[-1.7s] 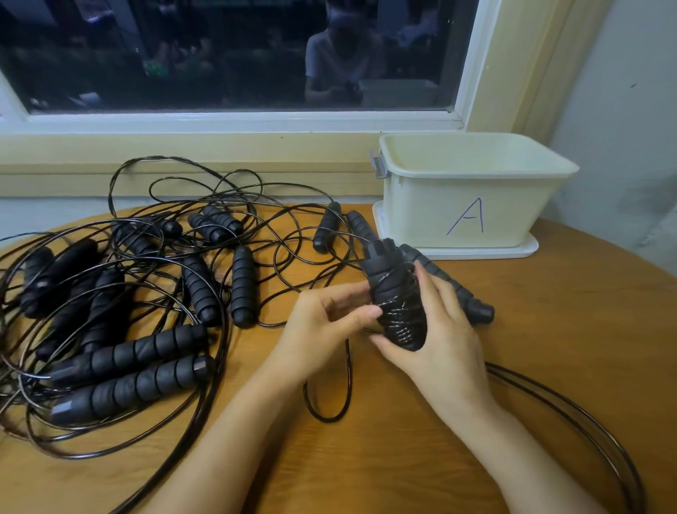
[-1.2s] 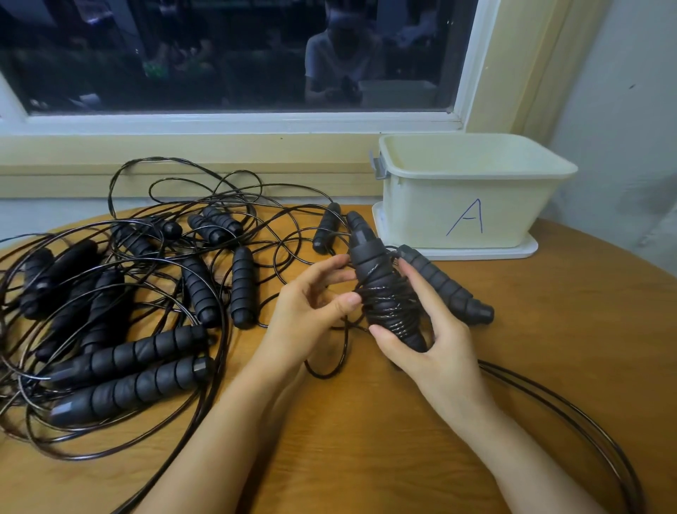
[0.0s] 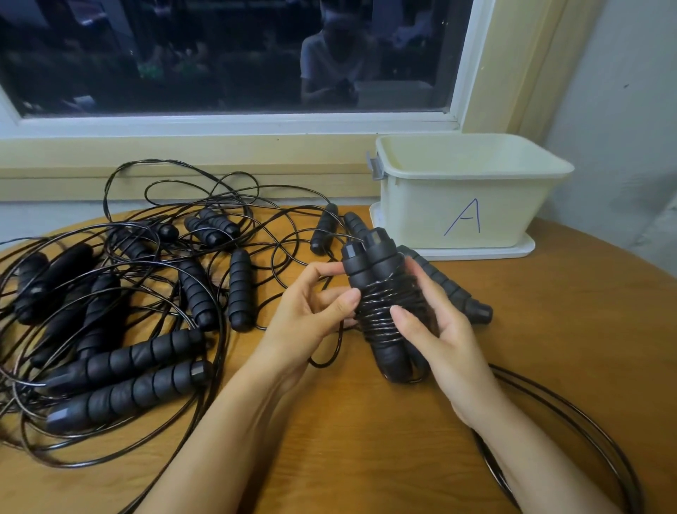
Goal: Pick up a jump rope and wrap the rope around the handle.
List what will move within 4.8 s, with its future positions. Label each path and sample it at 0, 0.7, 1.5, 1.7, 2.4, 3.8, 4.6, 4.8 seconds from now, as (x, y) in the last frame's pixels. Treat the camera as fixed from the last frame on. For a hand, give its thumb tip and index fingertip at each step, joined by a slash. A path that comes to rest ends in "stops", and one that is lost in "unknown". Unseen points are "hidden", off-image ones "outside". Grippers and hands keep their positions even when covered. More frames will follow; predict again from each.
black jump rope with foam handles: (387, 305) (388, 297) (382, 303) (380, 305) (380, 309) (397, 308) (360, 343) (355, 350)
left hand: (358, 295)/(355, 270) (370, 298)/(356, 271) (346, 288)/(339, 260) (352, 278)/(360, 267) (365, 290)/(361, 271) (373, 294)/(372, 283) (322, 283)/(327, 267) (316, 290)/(330, 284)
right hand: (387, 310)/(400, 256) (368, 343)/(389, 260) (355, 347)/(378, 266) (356, 352)/(375, 267) (357, 342)/(379, 265) (371, 340)/(394, 267) (348, 386)/(349, 302) (346, 392)/(343, 306)

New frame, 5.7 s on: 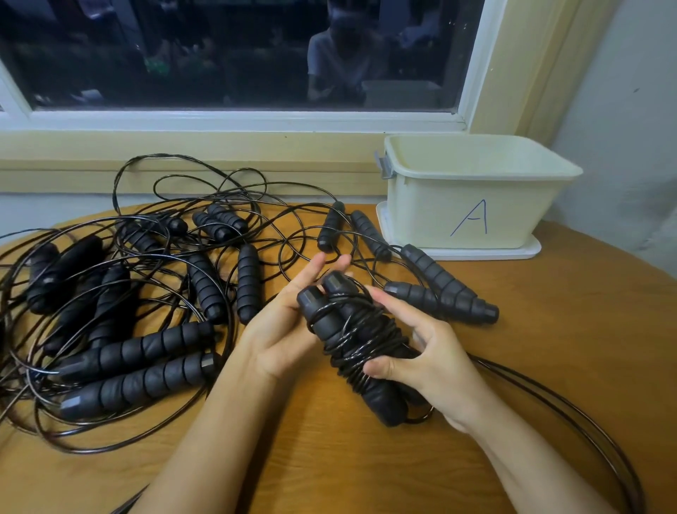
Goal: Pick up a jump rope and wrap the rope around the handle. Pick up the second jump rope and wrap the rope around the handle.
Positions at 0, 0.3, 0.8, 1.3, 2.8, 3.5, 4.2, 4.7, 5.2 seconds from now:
black jump rope with foam handles: (362, 343) (370, 335) (372, 336) (367, 326) (558, 265) (573, 279) stops
black jump rope with foam handles: (444, 293) (444, 293) (444, 293) (444, 293) (444, 293) (501, 282) (313, 413) (341, 449) (338, 452)
left hand: (338, 276)/(352, 263) (306, 255)/(340, 266) (342, 265)/(364, 286) (317, 261)/(338, 288) (332, 294)/(337, 290) (328, 354)/(344, 341) (355, 402)/(341, 345) (349, 460)/(359, 380) (347, 473)/(354, 385)
right hand: (358, 375)/(362, 288) (362, 367)/(374, 280) (354, 371)/(378, 270) (364, 373)/(384, 287) (529, 289)/(557, 250) (507, 307)/(502, 262) (367, 481)/(361, 412) (403, 451)/(397, 426) (393, 432)/(403, 428)

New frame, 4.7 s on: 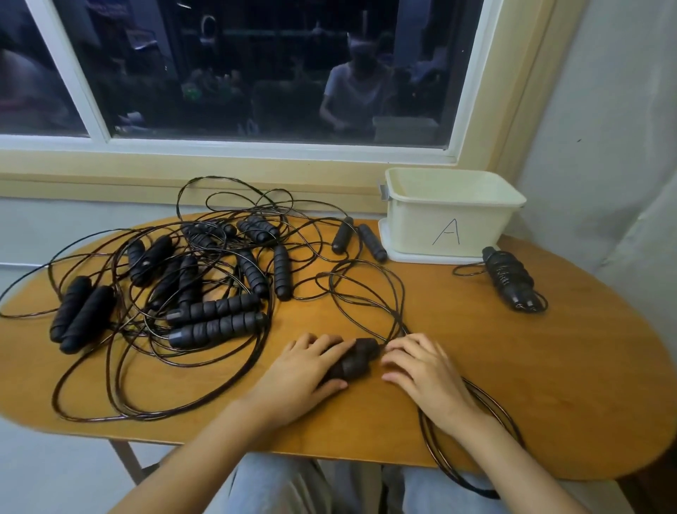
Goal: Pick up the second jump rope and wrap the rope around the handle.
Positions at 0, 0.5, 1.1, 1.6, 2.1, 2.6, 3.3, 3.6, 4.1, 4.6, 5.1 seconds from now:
black jump rope with foam handles: (345, 360) (343, 361) (343, 362) (349, 345) (345, 325) (344, 327) (341, 326) (337, 311) (304, 220) (321, 319) (321, 316)
left hand: (349, 375)/(358, 330) (348, 378)/(355, 332) (345, 384)/(348, 331) (335, 362)/(343, 320) (333, 344)/(337, 307) (329, 344)/(337, 318) (332, 342)/(338, 316) (330, 330)/(333, 296) (294, 250)/(293, 217) (316, 338)/(317, 309) (315, 337)/(318, 312)
right hand: (384, 375)/(381, 362) (379, 364)/(385, 363) (390, 365)/(389, 359) (406, 333)/(396, 322) (421, 328)/(415, 299) (402, 360)/(421, 365) (408, 371)/(416, 364) (439, 357)/(450, 346) (423, 214)/(427, 216) (405, 338)/(412, 333) (348, 354)/(355, 362)

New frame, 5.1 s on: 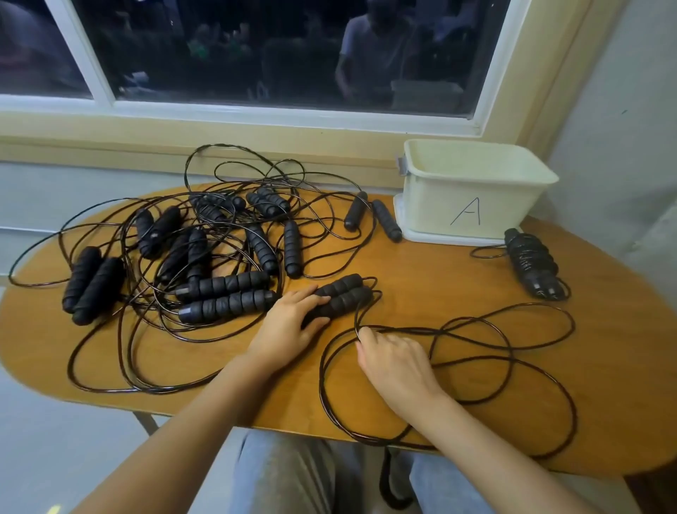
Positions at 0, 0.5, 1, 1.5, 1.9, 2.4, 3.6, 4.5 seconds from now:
black jump rope with foam handles: (332, 298) (344, 297) (346, 298) (345, 298) (347, 286) (393, 315) (391, 266) (402, 304)
left hand: (325, 317)/(328, 292) (360, 319)/(341, 291) (340, 319)/(341, 293) (337, 312)/(336, 273) (337, 301)/(336, 261) (383, 330)/(394, 277) (399, 284)/(382, 248) (403, 322)/(396, 245)
right hand: (359, 338)/(366, 345) (324, 358)/(344, 353) (360, 365)/(374, 368) (409, 338)/(410, 341) (424, 321)/(424, 329) (416, 229)/(421, 248) (381, 298)/(378, 296) (432, 231)/(435, 251)

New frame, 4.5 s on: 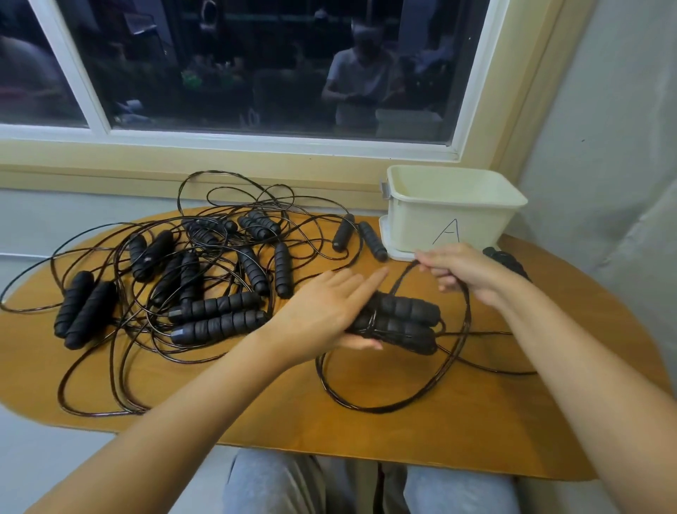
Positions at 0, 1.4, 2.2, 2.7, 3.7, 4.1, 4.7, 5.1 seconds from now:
black jump rope with foam handles: (385, 320) (351, 257) (388, 315) (349, 281) (366, 307) (385, 263) (394, 281) (385, 290)
left hand: (386, 337)/(378, 266) (367, 274)/(344, 249) (394, 333)/(378, 284) (366, 306)/(327, 272) (385, 307)/(348, 316) (375, 287)/(366, 259) (365, 304)/(353, 261) (372, 301)/(361, 276)
right hand: (412, 252)/(415, 270) (417, 315)/(420, 346) (409, 249)/(415, 269) (376, 295)/(367, 317) (363, 334)/(357, 262) (394, 270)/(391, 256) (416, 281)/(393, 282) (404, 281)/(401, 262)

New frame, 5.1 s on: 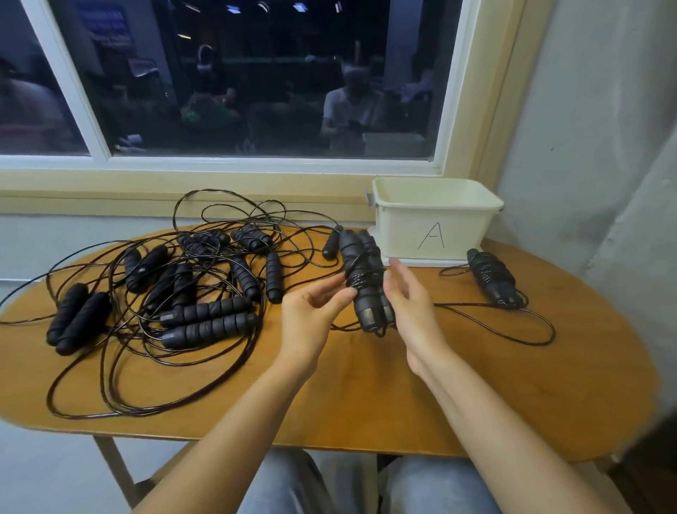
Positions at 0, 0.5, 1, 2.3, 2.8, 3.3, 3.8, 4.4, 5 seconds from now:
black jump rope with foam handles: (367, 280) (368, 260) (358, 266) (364, 270) (359, 270) (365, 269) (371, 271) (362, 267) (350, 269)
left hand: (354, 290)/(344, 266) (356, 264)/(360, 245) (346, 268)/(350, 257) (345, 275)/(344, 264) (351, 274)/(344, 263) (352, 275)/(349, 253) (349, 275)/(355, 263) (331, 265)/(335, 258) (337, 269)/(341, 273)
right hand: (384, 270)/(382, 255) (362, 257)/(356, 258) (363, 271)/(361, 259) (371, 268)/(367, 256) (360, 276)/(371, 251) (348, 288)/(371, 253) (364, 283)/(389, 252) (360, 275)/(372, 251) (365, 277)/(365, 246)

